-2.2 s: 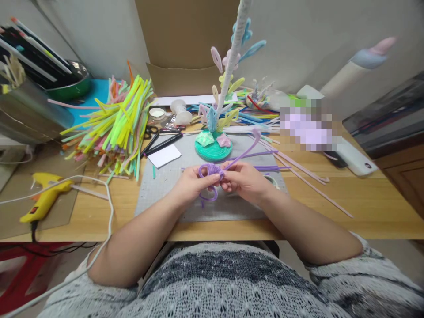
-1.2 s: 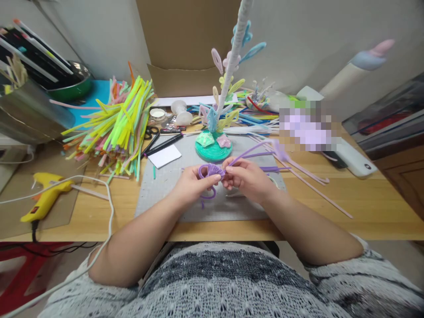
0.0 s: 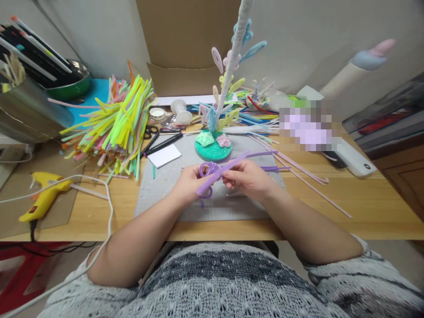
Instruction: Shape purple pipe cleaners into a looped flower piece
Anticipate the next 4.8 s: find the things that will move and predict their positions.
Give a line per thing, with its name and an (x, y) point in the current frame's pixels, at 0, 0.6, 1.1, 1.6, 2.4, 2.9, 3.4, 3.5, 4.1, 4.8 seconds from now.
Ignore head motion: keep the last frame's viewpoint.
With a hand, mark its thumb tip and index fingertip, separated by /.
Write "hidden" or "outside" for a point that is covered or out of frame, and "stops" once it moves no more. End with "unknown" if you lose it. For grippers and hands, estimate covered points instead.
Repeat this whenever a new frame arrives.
looped purple pipe cleaner flower: (211, 171) (212, 171) (211, 171) (211, 171) (204, 159) (210, 164) (216, 168) stops
left hand: (222, 176)/(218, 178) (222, 176)/(219, 177) (222, 176)/(219, 178) (221, 174)/(216, 178) (209, 163)/(206, 166) (213, 166)/(213, 166) (219, 172)/(218, 172) stops
right hand: (222, 174)/(223, 176) (221, 172)/(226, 175) (221, 174)/(223, 177) (220, 173)/(225, 175) (228, 212)/(213, 209) (226, 169)/(224, 165) (221, 172)/(223, 172) (222, 171)/(223, 171) (223, 167)/(229, 166) (220, 170)/(226, 168)

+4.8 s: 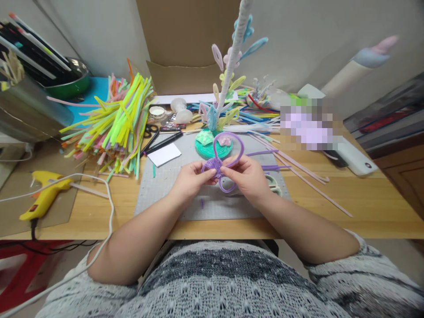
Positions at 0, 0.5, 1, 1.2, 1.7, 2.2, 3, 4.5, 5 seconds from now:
looped purple pipe cleaner flower: (217, 167) (216, 166) (216, 166) (216, 165) (217, 166) (215, 169) (216, 168) (224, 178) (223, 176)
left hand: (220, 171)/(218, 170) (220, 169)/(218, 170) (219, 170)/(217, 171) (219, 169)/(216, 171) (220, 172)/(219, 170) (218, 169)/(217, 169) (217, 170)/(213, 168) (224, 182)/(222, 179) (224, 180)/(222, 178)
right hand: (221, 168)/(226, 167) (223, 169)/(228, 170) (224, 172)/(227, 174) (223, 175)/(225, 179) (223, 177)/(223, 178) (221, 177)/(220, 179) (222, 175)/(221, 178) (234, 151)/(238, 153) (233, 156)/(230, 151)

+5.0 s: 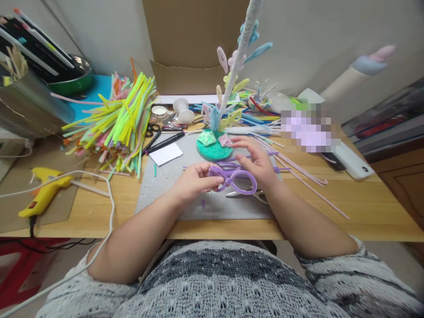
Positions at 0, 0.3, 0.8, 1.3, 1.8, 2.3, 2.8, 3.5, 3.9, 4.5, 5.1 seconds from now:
looped purple pipe cleaner flower: (225, 177) (224, 177) (221, 174) (224, 176) (220, 169) (207, 164) (221, 171) (219, 165) (218, 168) (219, 170) (214, 164)
left hand: (226, 180)/(224, 178) (224, 176)/(223, 176) (219, 173)/(219, 173) (222, 176)/(220, 177) (223, 170)/(216, 169) (206, 165)/(204, 166) (211, 181)/(217, 186) (219, 168)/(216, 164) (218, 166)/(214, 166) (220, 167)/(214, 174) (213, 166)/(209, 167)
right hand: (235, 157)/(232, 152) (231, 176)/(228, 173) (233, 173)/(228, 171) (229, 170)/(228, 172) (233, 169)/(228, 162) (223, 193)/(217, 193) (222, 176)/(220, 169) (225, 173)/(230, 179) (223, 174)/(226, 181) (221, 172)/(225, 182) (221, 171)/(222, 182)

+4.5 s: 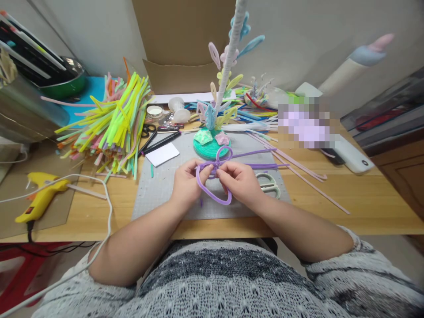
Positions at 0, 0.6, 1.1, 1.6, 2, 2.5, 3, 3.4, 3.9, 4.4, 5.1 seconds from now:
left hand: (215, 166)/(210, 173) (209, 165)/(205, 166) (209, 168)/(209, 165) (215, 168)/(213, 168) (220, 173)/(218, 170) (214, 174)/(214, 171) (218, 173)/(217, 170) (218, 173)/(218, 173) (215, 169)/(211, 163) (217, 170)/(216, 166) (217, 169)/(213, 169)
right hand: (217, 172)/(222, 181) (217, 170)/(219, 181) (217, 169)/(220, 183) (222, 165)/(218, 157) (222, 174)/(220, 173) (226, 161)/(222, 163) (221, 179)/(217, 175) (223, 178)/(220, 179) (219, 180)/(217, 171) (224, 168)/(224, 168) (220, 168)/(220, 167)

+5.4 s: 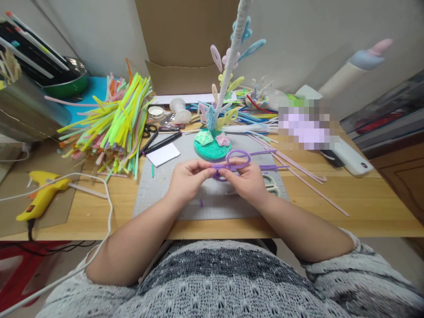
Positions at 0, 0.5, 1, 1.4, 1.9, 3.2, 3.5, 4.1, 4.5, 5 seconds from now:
looped purple pipe cleaner flower: (221, 168) (220, 169) (219, 168) (219, 168) (217, 175) (213, 181) (213, 180) (214, 163) (216, 163) (218, 165)
left hand: (218, 170)/(214, 168) (218, 171)/(214, 171) (215, 166)/(212, 169) (215, 167)/(213, 167) (217, 171)/(213, 165) (220, 177)/(215, 178) (220, 175)/(216, 176) (218, 170)/(213, 170) (216, 168)/(216, 172) (219, 171)/(212, 172)
right hand: (219, 170)/(218, 168) (219, 170)/(219, 170) (219, 167)/(219, 169) (231, 163)/(229, 156) (218, 172)/(218, 170) (218, 178)/(223, 183) (218, 177)/(222, 181) (220, 169)/(223, 171) (218, 169)/(219, 175) (218, 169)/(222, 176)

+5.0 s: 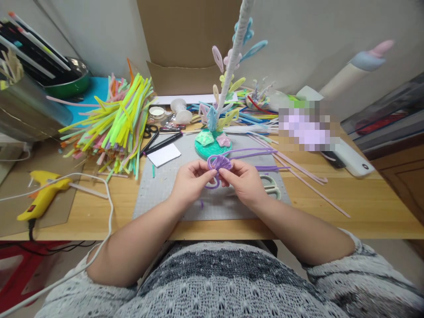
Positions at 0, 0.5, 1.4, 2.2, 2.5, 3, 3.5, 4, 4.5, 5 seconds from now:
looped purple pipe cleaner flower: (219, 165) (214, 164) (215, 166) (214, 167) (214, 168) (216, 174) (217, 175) (220, 186) stops
left hand: (220, 172)/(213, 172) (216, 168)/(216, 169) (219, 169)/(216, 174) (220, 170)/(215, 175) (222, 172)/(219, 170) (220, 171)/(215, 170) (221, 171)/(214, 172) (225, 185)/(222, 177) (225, 192)/(220, 185) (226, 195)/(219, 183)
right hand: (219, 170)/(223, 176) (227, 160)/(226, 172) (229, 164)/(228, 167) (229, 163)/(229, 162) (224, 167)/(225, 166) (222, 172)/(224, 171) (221, 173)/(223, 172) (219, 179)/(218, 177) (219, 186)/(218, 185) (221, 184)/(218, 181)

